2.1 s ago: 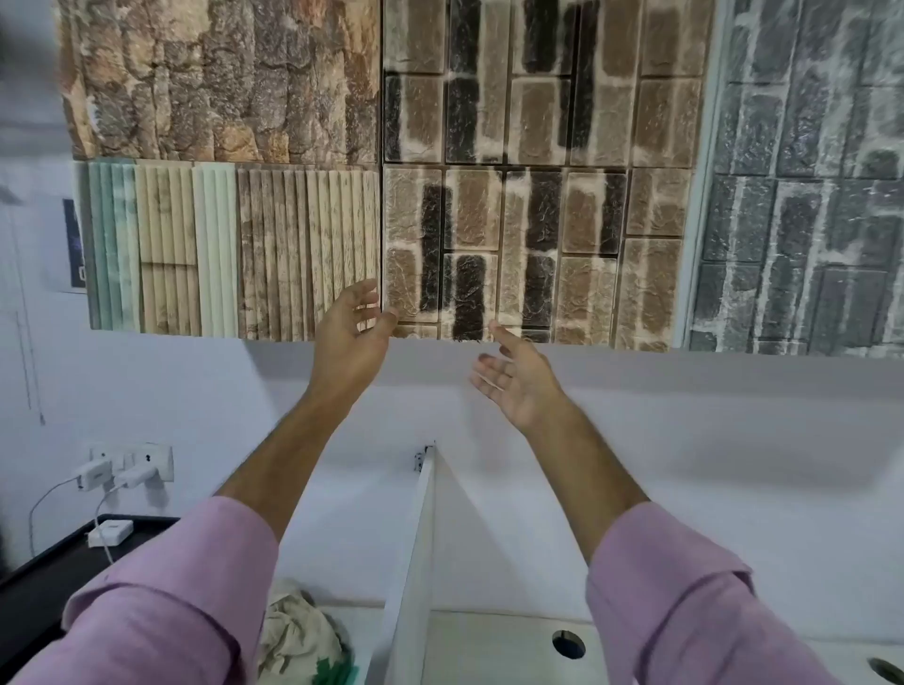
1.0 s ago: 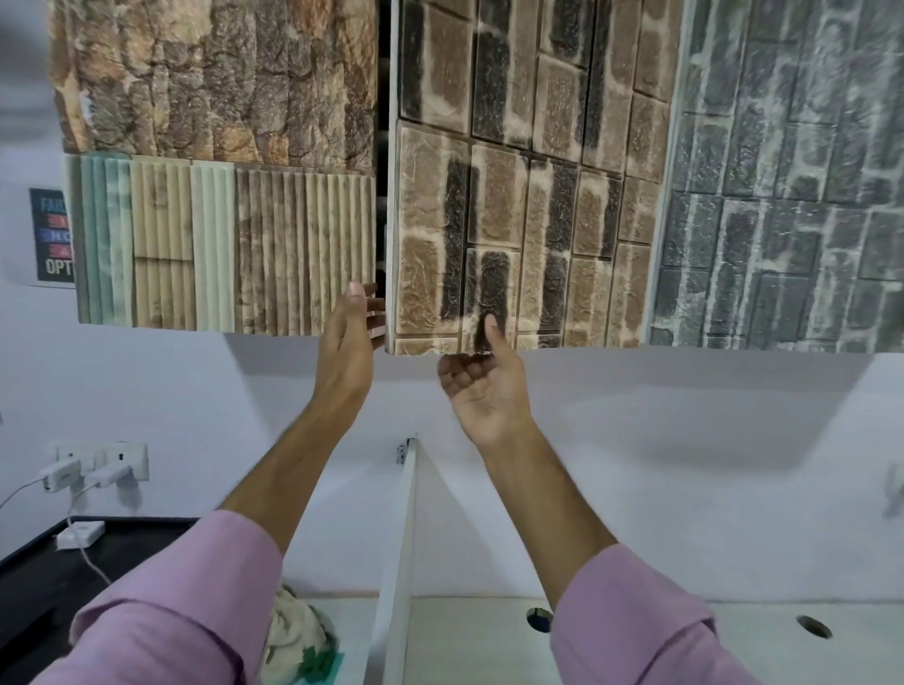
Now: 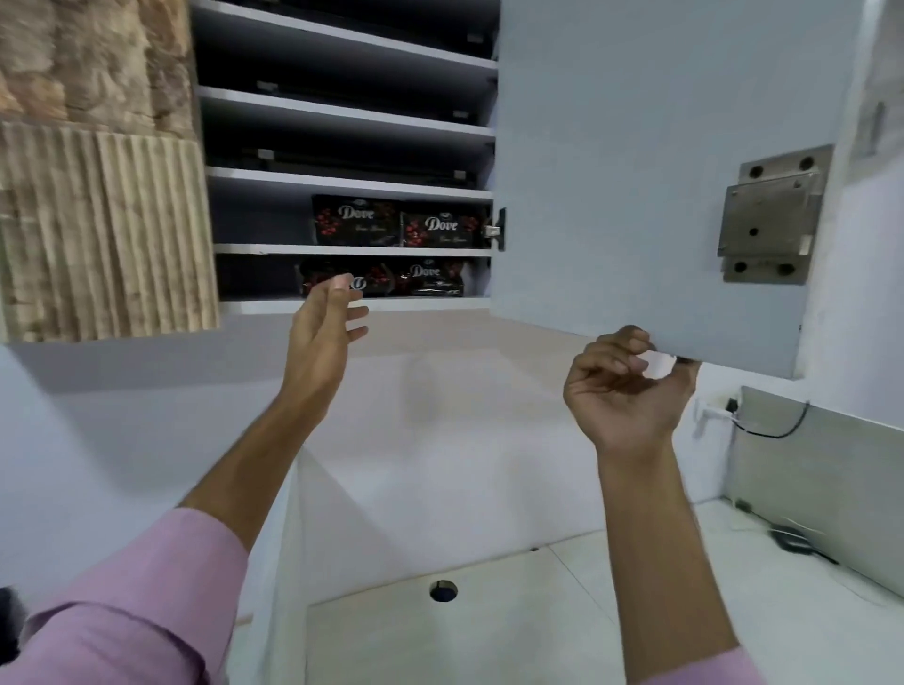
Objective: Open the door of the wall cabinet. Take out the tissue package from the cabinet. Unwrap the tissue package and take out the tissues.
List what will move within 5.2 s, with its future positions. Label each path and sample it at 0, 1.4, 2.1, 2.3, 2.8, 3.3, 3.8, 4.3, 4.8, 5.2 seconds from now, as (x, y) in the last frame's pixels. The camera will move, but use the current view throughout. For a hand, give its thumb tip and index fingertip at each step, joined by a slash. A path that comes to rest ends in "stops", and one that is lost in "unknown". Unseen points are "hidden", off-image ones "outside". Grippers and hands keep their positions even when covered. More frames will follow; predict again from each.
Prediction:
brown brick-pattern cabinet door: (664, 172) (480, 196) (480, 196) (480, 196) (480, 196) (480, 196) (480, 196) hidden hidden hidden
black and clear plastic tissue package: (353, 278) (353, 278) (319, 279) (320, 281) (325, 300) (373, 456) (378, 590) (383, 665) outside outside
stack of white tissues: hidden hidden hidden hidden (337, 284) (379, 433) (384, 571) (392, 649) outside outside
left hand: (337, 278)/(352, 278) (243, 280)/(230, 270) (231, 286)/(211, 270) (238, 287)/(218, 273) (309, 305)/(320, 337) (381, 470)/(390, 467) (373, 614)/(370, 595) outside/(370, 673) outside outside
right hand: (678, 332)/(640, 341) (317, 291)/(375, 267) (330, 291)/(392, 237) (340, 287)/(388, 239) (339, 336)/(387, 284) (411, 434)/(421, 409) (406, 558)/(406, 555) (424, 645)/(416, 619) outside/(427, 667) outside

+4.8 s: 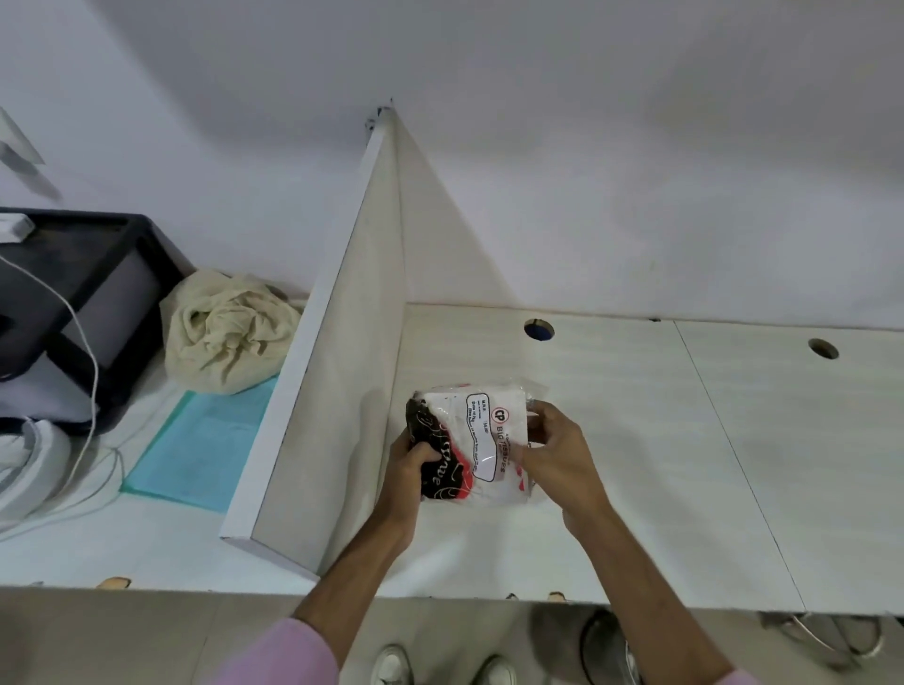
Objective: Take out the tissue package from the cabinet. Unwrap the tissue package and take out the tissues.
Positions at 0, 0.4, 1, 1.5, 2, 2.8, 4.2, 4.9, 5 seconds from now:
black and clear plastic tissue package: (469, 445) (480, 462) (463, 444) (463, 403) (459, 382) (432, 403) stops
stack of white tissues: (482, 443) (503, 463) (552, 452) (608, 418) (570, 382) (454, 360) (457, 387) stops
white tissue box with stickers: (509, 456) (509, 456) (509, 456) (509, 456) (509, 456) (509, 456) (497, 481) (501, 486) (501, 490)
left hand: (440, 459)/(449, 445) (434, 418)/(465, 425) (424, 437)/(437, 438) (433, 411)/(436, 404) (424, 395)/(432, 387) (445, 365)/(426, 360) (496, 483)/(476, 456) (487, 490)/(476, 450) (484, 494)/(472, 452)
right hand: (497, 446)/(508, 412) (504, 463)/(501, 438) (552, 436)/(549, 426) (611, 408)/(608, 399) (576, 375)/(567, 367) (459, 356)/(464, 355) (482, 497)/(510, 437) (487, 491)/(509, 450) (488, 493)/(508, 452)

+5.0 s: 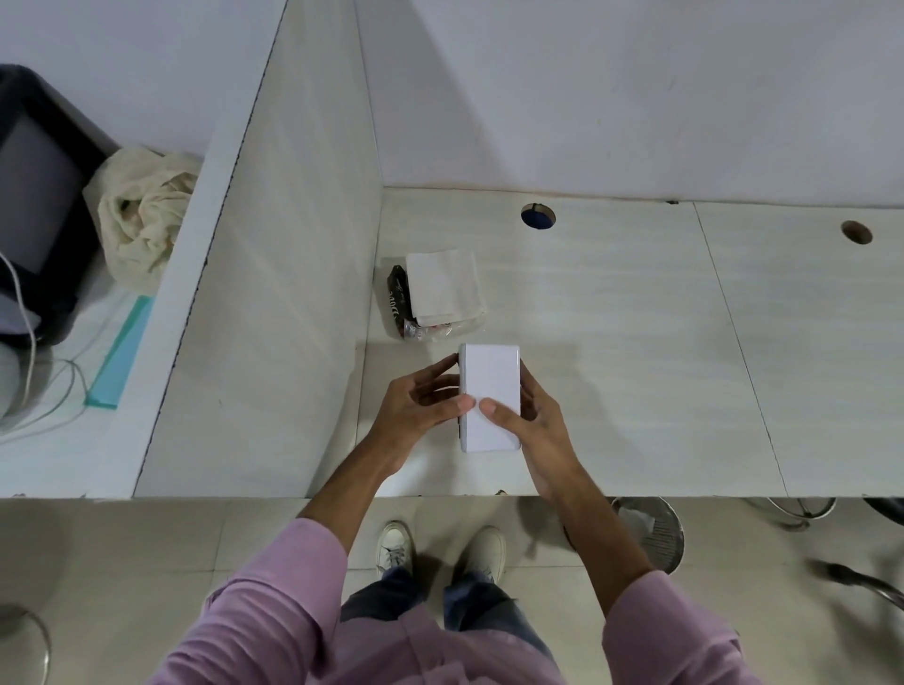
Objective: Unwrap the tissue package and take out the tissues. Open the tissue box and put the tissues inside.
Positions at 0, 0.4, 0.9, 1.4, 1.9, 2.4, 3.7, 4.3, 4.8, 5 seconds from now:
stack of white tissues: (444, 287) (444, 287) (444, 287) (444, 287) (444, 287) (440, 291) (453, 292) (449, 371) (448, 397) (452, 405)
white tissue box with stickers: (492, 397) (509, 390) (556, 394) (489, 394) (416, 382) (419, 375) (422, 378) (417, 429) stops
gray tissue box base: (462, 397) (456, 392) (420, 399) (392, 388) stops
left hand: (472, 403)/(460, 357) (458, 395)/(459, 377) (404, 426)/(405, 406) (421, 372)/(475, 387) (375, 362)/(420, 359) (374, 353)/(422, 360) (376, 358)/(421, 354) (407, 386)/(459, 384) stops
right hand: (476, 402)/(500, 356) (506, 401)/(503, 376) (567, 393)/(550, 385) (533, 391)/(500, 386) (461, 324)/(469, 317) (441, 307)/(443, 266) (465, 304)/(471, 274) (480, 374)/(491, 370) (487, 454)/(461, 382) (457, 488)/(459, 385)

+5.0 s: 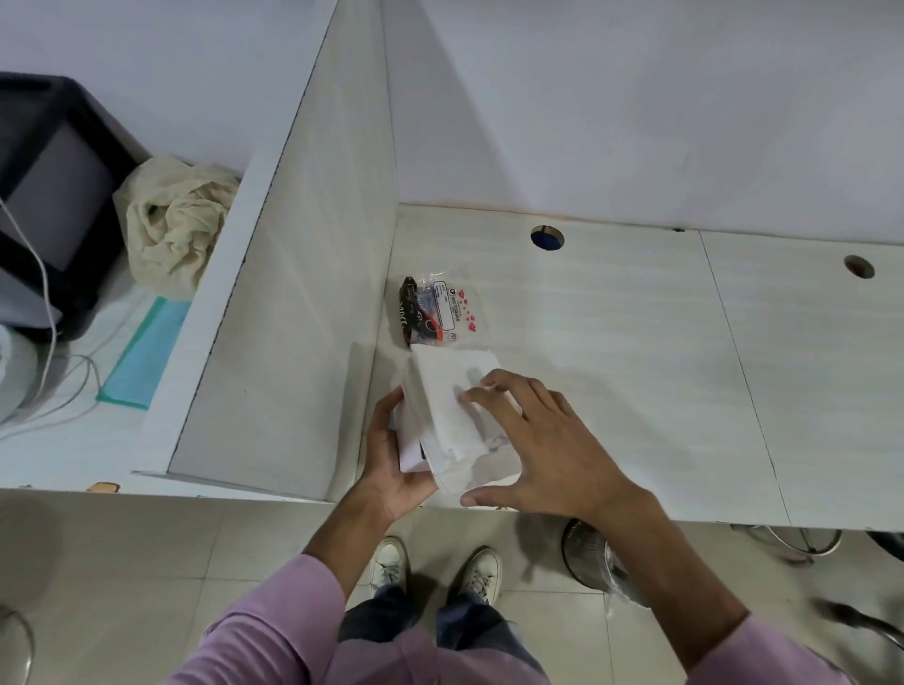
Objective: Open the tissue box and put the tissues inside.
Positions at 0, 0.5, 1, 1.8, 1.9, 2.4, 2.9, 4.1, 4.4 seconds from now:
stack of white tissues: (459, 414) (466, 417) (464, 423) (467, 423) (467, 416) (466, 405) (468, 426) (426, 415) (442, 416)
white tissue box with stickers: (418, 439) (428, 435) (427, 438) (427, 438) (425, 436) (427, 436) (440, 440) (426, 421) (436, 425)
left hand: (416, 389)/(464, 388) (424, 392)/(475, 398) (426, 394)/(477, 402) (426, 394)/(479, 411) (423, 392)/(476, 409) (415, 389)/(471, 411) (416, 402)/(469, 422) (387, 388)/(444, 397) (398, 389)/(447, 416)
right hand: (461, 496)/(466, 394) (449, 485)/(458, 367) (457, 531)/(447, 364) (455, 511)/(466, 348) (451, 497)/(478, 350) (450, 462)/(444, 421) (437, 467)/(439, 452) (452, 452)/(419, 406) (428, 505)/(402, 448)

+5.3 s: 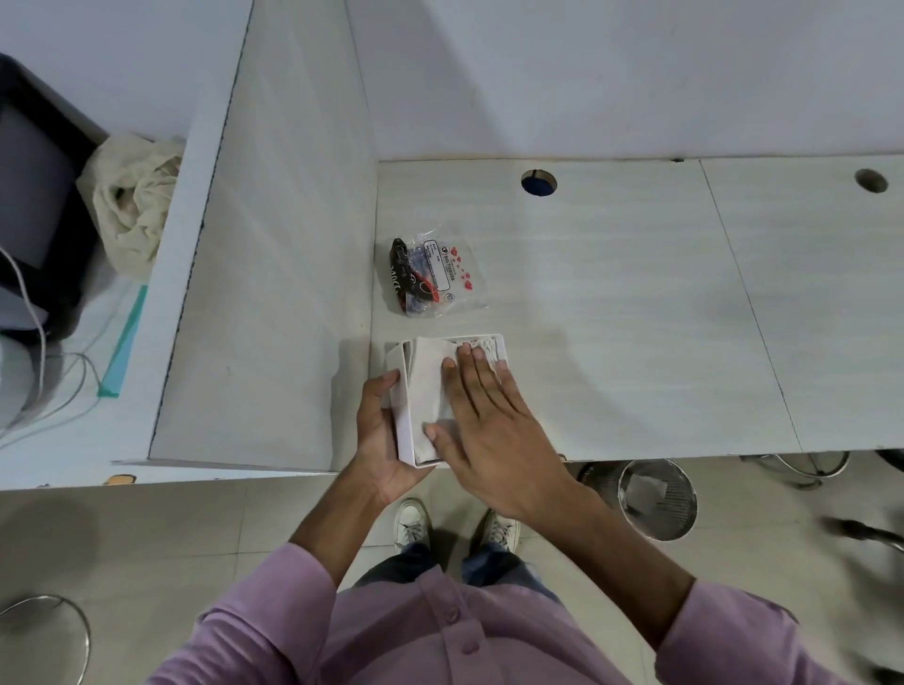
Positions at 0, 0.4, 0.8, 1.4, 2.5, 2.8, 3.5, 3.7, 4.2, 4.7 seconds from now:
stack of white tissues: (446, 397) (448, 390) (451, 406) (448, 423) (421, 420) (421, 417) hidden hidden hidden hidden
white tissue box with stickers: (445, 403) (443, 396) (451, 404) (449, 422) (422, 425) (422, 423) (437, 438) (400, 410) (407, 411) (416, 407)
gray tissue box base: (393, 360) (393, 360) (393, 360) (393, 360) (393, 360) (405, 350) (335, 385) (386, 393) (359, 422) (349, 428)
left hand: (415, 374)/(459, 369) (407, 366)/(458, 368) (419, 371)/(458, 377) (415, 388)/(470, 384) (375, 402)/(439, 395) (372, 396)/(433, 390) (392, 375)/(461, 373) (394, 365)/(456, 364) (412, 367)/(469, 374) (415, 365)/(470, 370)
right hand: (431, 421)/(454, 359) (438, 416)/(457, 360) (427, 435)/(418, 372) (481, 450)/(426, 423) (467, 350)/(460, 332) (463, 349)/(453, 347) (494, 411)/(496, 403) (477, 453)/(485, 424) (466, 460)/(442, 367) (450, 461)/(422, 358)

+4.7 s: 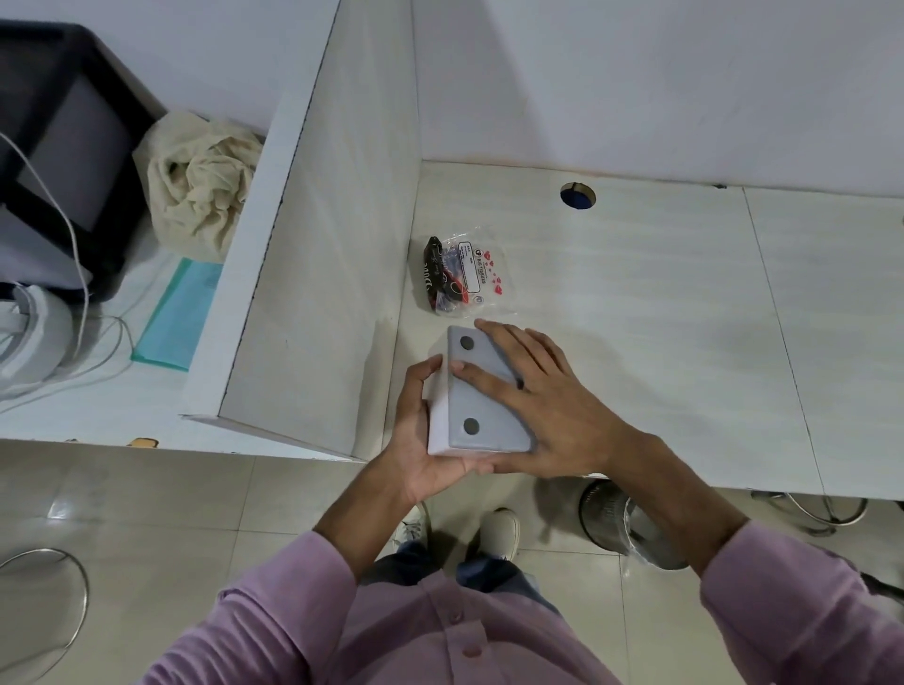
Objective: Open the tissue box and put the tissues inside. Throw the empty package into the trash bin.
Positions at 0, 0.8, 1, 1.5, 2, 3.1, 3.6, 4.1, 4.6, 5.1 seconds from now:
black and clear plastic tissue package: (465, 273) (465, 273) (465, 273) (465, 273) (465, 273) (524, 371) (589, 477) (663, 551) (661, 537) (651, 517)
white tissue box with stickers: (444, 403) (498, 363) (501, 355) (528, 368) (525, 369) (525, 369) (525, 369) (525, 369) hidden hidden
left hand: (448, 361)/(500, 372) (466, 356)/(458, 357) (475, 360)/(479, 357) (509, 371)/(506, 369) (441, 331)/(415, 323) (535, 385)/(520, 338) (608, 451)/(598, 431) (666, 563)/(661, 521) (640, 515)/(632, 498) (639, 511)/(634, 499)
right hand: (475, 459)/(456, 354) (514, 376)/(514, 359) (521, 372)/(516, 355) (552, 372)/(555, 364) (455, 335)/(438, 319) (538, 387)/(568, 336) (575, 497)/(630, 437) (658, 561)/(689, 556) (666, 546)/(675, 541) (670, 530)/(683, 526)

